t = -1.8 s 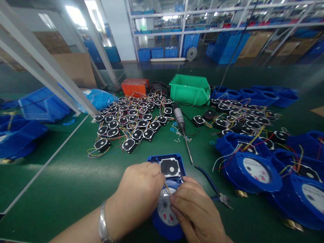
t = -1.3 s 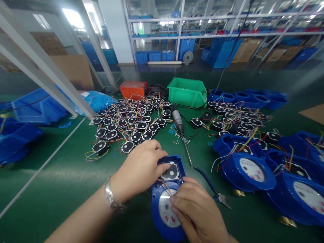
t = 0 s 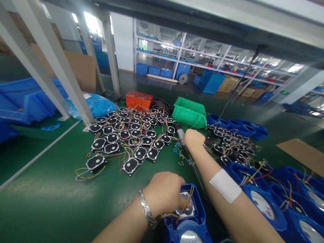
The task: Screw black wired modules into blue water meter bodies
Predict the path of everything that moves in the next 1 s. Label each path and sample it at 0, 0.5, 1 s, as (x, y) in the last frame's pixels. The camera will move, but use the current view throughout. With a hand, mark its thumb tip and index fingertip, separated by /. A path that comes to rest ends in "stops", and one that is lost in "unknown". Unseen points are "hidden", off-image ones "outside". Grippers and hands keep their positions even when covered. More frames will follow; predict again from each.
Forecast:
right hand: (185, 134)/(191, 135) (179, 135)/(185, 132) (176, 133)/(179, 132)

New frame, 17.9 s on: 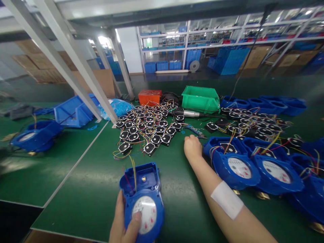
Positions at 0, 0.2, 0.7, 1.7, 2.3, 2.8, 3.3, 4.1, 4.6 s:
blue-handled cutting pliers: (194, 131) (194, 131) (190, 146) (193, 154) (171, 163) (169, 161) (170, 161) hidden hidden
blue water meter body: hidden (157, 197) (163, 197) (174, 199) stops
right hand: (187, 141)/(189, 141) (188, 140)/(189, 139) (187, 162)/(184, 162) (203, 150)/(199, 128) (177, 166)/(170, 145) (173, 168)/(170, 147) (173, 166)/(171, 146) (179, 148)/(180, 138) (163, 145)/(161, 135)

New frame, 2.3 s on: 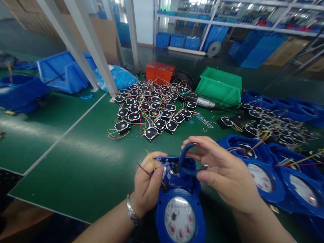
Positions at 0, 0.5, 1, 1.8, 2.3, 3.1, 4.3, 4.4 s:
blue-handled cutting pliers: (188, 164) (185, 160) (185, 160) hidden hidden (188, 151) stops
blue water meter body: (178, 202) (178, 205) (178, 204) (178, 204) (178, 203) (180, 207) (176, 211) (176, 211)
black wired module: (172, 126) (172, 126) (172, 126) (172, 126) (171, 127) (189, 124) (184, 177) (184, 177)
left hand: (159, 167)/(164, 175) (159, 168)/(164, 174) (159, 168)/(164, 174) (157, 168)/(163, 174) (158, 167)/(163, 174) (161, 168)/(171, 155) (151, 185)/(152, 177) (151, 182)/(155, 180)
right hand: (196, 170)/(188, 139) (189, 171)/(187, 141) (190, 168)/(189, 140) (187, 140)/(190, 128) (168, 133)/(168, 121) (185, 130)/(187, 119) (186, 182)/(175, 171) (186, 182)/(175, 171)

